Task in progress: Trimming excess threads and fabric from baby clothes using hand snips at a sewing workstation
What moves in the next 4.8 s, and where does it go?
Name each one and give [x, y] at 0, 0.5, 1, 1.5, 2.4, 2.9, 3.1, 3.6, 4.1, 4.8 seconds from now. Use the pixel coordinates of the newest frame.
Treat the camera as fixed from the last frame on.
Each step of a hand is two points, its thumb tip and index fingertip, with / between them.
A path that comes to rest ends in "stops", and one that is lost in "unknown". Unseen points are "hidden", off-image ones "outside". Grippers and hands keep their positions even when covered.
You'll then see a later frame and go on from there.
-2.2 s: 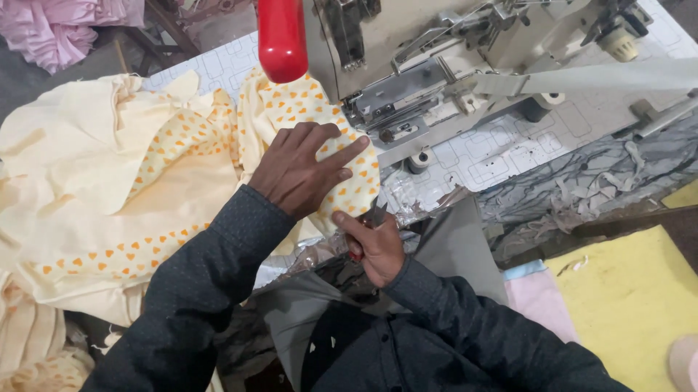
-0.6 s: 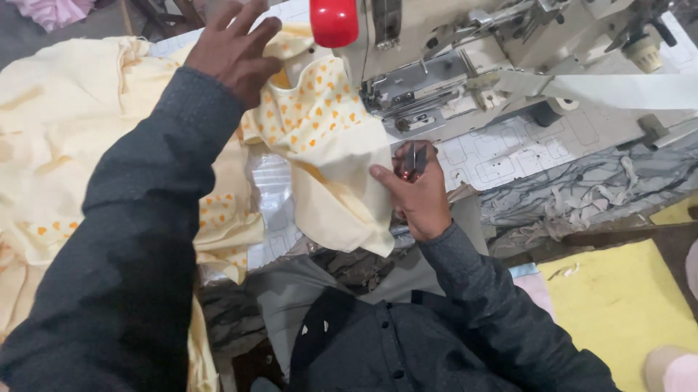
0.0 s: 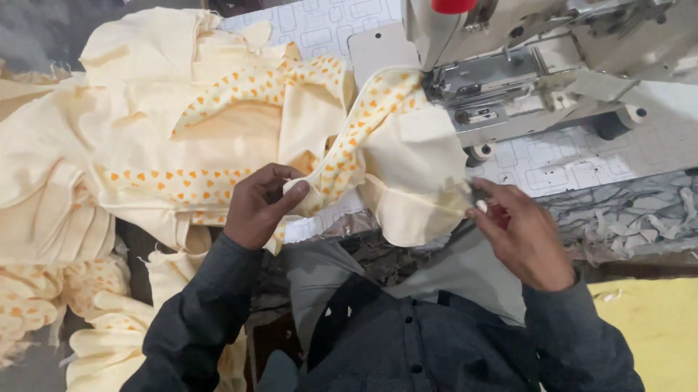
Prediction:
red-handled thread snips: [491, 209] [353, 230] [349, 219] [354, 197] [344, 192] [264, 178] [286, 188] [266, 165] [269, 140] outside
cream baby garment with orange hearts: [314, 125] [315, 136] [307, 138] [305, 137] [290, 155] [196, 244] [188, 252] [218, 220] [202, 234] outside
cream baby garment with orange hearts: [404, 158] [409, 152] [405, 150] [406, 147] [405, 141] [382, 149] stops
left hand: [303, 190]/[301, 184] [323, 198]/[320, 192] [328, 205]/[321, 197] [316, 204]/[309, 194] [295, 213]/[291, 203] [103, 258]/[97, 250] [127, 270]/[121, 242] [206, 191]/[147, 197] [131, 252]/[129, 227] outside
right hand: [466, 214]/[473, 182] [357, 214]/[339, 212] [350, 197]/[337, 202] [355, 196]/[350, 195] [345, 202]/[347, 188] [270, 187]/[251, 173] [265, 198]/[262, 183] [265, 193]/[251, 145] [271, 168]/[277, 145] outside

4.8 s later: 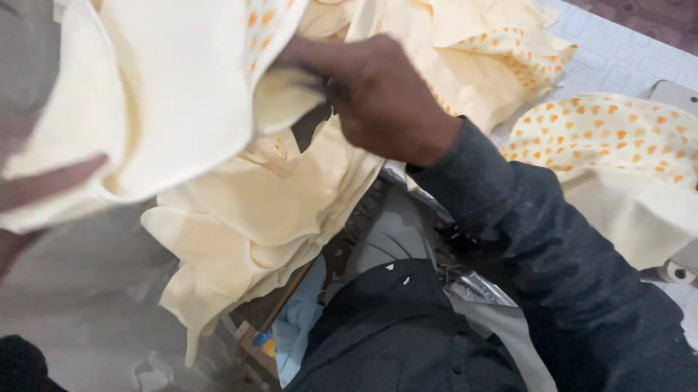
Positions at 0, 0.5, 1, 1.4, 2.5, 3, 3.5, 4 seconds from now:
red-handled thread snips: [316, 83] [332, 235] hidden hidden outside [679, 281] [685, 286] [692, 285]
cream baby garment with orange hearts: [164, 98] [252, 199] [483, 162] stops
cream baby garment with orange hearts: [611, 185] [611, 185] [609, 201] [579, 201] [572, 230] [577, 209] [593, 206] [601, 177]
left hand: [106, 215]/[129, 183] [210, 273]/[244, 223] [547, 230]/[575, 206] [464, 249]/[458, 249] [455, 274]/[476, 281] [461, 242]/[473, 244] [489, 207]/[511, 225] [514, 168]/[542, 186]
right hand: [345, 92]/[269, 79] [342, 229]/[316, 220] [675, 302]/[669, 291] [669, 257]/[691, 251] [674, 240]/[684, 241] [647, 254]/[663, 253] [651, 257]/[658, 245] [659, 258]/[666, 242]

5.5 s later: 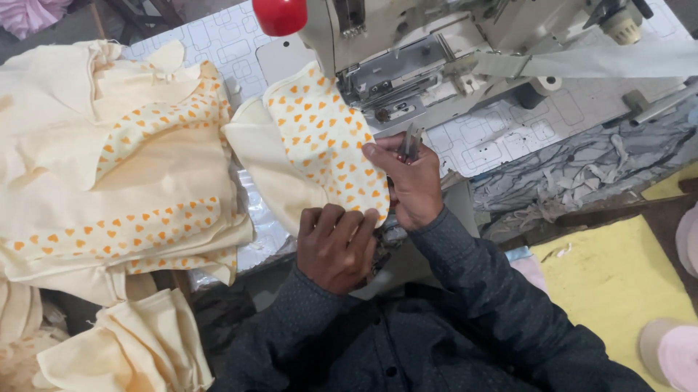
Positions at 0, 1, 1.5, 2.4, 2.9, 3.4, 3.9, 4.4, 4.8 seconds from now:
red-handled thread snips: [410, 148] [432, 185] [406, 192] [365, 204] [434, 148] [413, 147] [410, 168] [450, 175] [432, 167]
cream baby garment with orange hearts: [311, 152] [299, 144] [301, 180] [300, 197] [351, 188] [320, 167] [313, 164] [326, 177] [298, 143]
left hand: [371, 224]/[376, 214] [342, 231]/[305, 237] [338, 279]/[309, 295] [332, 149]/[351, 122] [351, 166]/[338, 131] [293, 85]/[293, 64] [305, 209]/[301, 181] [332, 222]/[335, 201] [274, 142]/[258, 144]
right hand: [369, 147]/[375, 145] [406, 165]/[404, 167] [345, 222]/[334, 214] [331, 210]/[328, 208] [396, 160]/[393, 154] [370, 153]/[377, 143] [375, 164]/[384, 160] [411, 173]/[407, 176] [392, 165]/[392, 159]

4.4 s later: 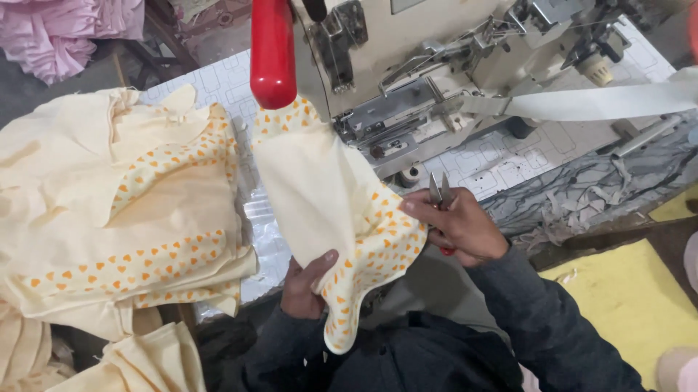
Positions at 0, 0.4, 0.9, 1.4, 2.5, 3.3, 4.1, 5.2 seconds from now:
red-handled thread snips: [442, 203] [426, 196] [405, 192] [379, 221] [391, 186] [343, 257] [348, 275] [422, 175]
cream baby garment with orange hearts: [327, 207] [303, 175] [288, 168] [287, 151] [311, 152] [266, 103] stops
cream baby garment with orange hearts: [142, 218] [142, 218] [142, 218] [142, 218] [142, 218] [142, 218] [276, 350] [283, 186]
left hand: [333, 249]/[337, 228] [280, 176]/[265, 177] [212, 201]/[188, 191] [349, 189]/[361, 160] [322, 163]/[330, 140] [272, 244]/[269, 216] [277, 301]/[262, 292] [358, 149]/[351, 129]
right hand: [405, 202]/[402, 205] [388, 195]/[388, 188] [373, 170]/[372, 174] [343, 218]/[362, 229] [355, 181]/[358, 181] [320, 263]/[319, 278] [318, 327]/[312, 302] [375, 171]/[380, 168]

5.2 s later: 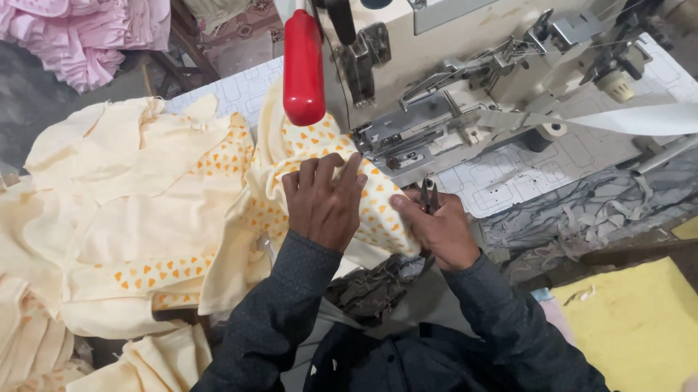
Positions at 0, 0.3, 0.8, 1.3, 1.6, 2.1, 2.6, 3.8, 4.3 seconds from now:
red-handled thread snips: [429, 203] [426, 198] [414, 206] [368, 260] [365, 258] [406, 228] [424, 205] [368, 253] [354, 269]
cream baby garment with orange hearts: [278, 125] [278, 125] [278, 125] [278, 125] [278, 125] [278, 125] [277, 157] [256, 222] [249, 230]
cream baby garment with orange hearts: [289, 212] [286, 211] [305, 183] [319, 186] [318, 181] [319, 195] [333, 201] [358, 209] [355, 197]
left hand: [365, 176]/[358, 155] [359, 164]/[355, 147] [341, 196]/[335, 173] [359, 199]/[372, 172] [356, 205]/[373, 172] [373, 231]/[377, 172] [286, 136]/[305, 92] [315, 231]/[296, 216] [293, 251]/[299, 256]
right hand: [381, 197]/[387, 193] [390, 191]/[391, 192] [382, 197]/[383, 198] [336, 244]/[343, 248] [333, 236]/[337, 242] [380, 210]/[381, 212] [388, 194]/[409, 192] [368, 268]/[357, 226] [353, 261]/[334, 241]

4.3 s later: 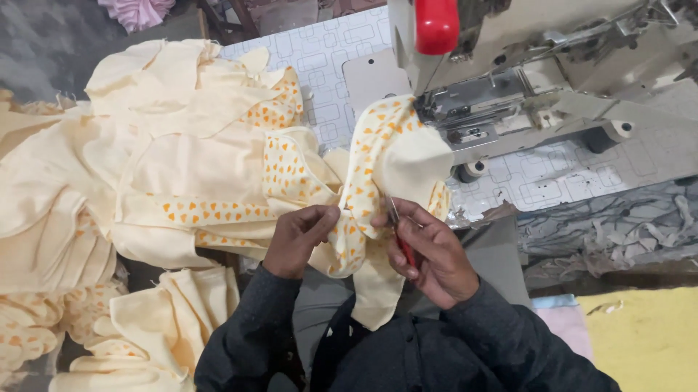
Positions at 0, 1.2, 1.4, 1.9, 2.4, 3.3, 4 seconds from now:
red-handled thread snips: [401, 234] [368, 240] [363, 240] [355, 231] [355, 225] [362, 218] [279, 205]
cream baby garment with orange hearts: [303, 180] [298, 180] [301, 179] [300, 176] [297, 178] [299, 185] [215, 261]
cream baby garment with orange hearts: [401, 169] [400, 174] [402, 174] [401, 176] [400, 177] [400, 165] [373, 175]
left hand: [338, 209]/[342, 215] [334, 209]/[327, 202] [335, 209]/[328, 203] [335, 211]/[327, 206] [345, 216]/[335, 208] [342, 230]/[338, 218] [160, 282]/[159, 284]
right hand: [403, 225]/[384, 205] [369, 227]/[357, 232] [364, 227]/[354, 233] [355, 217]/[346, 225] [358, 215]/[355, 222] [353, 233]/[357, 214] [263, 227]/[271, 198]

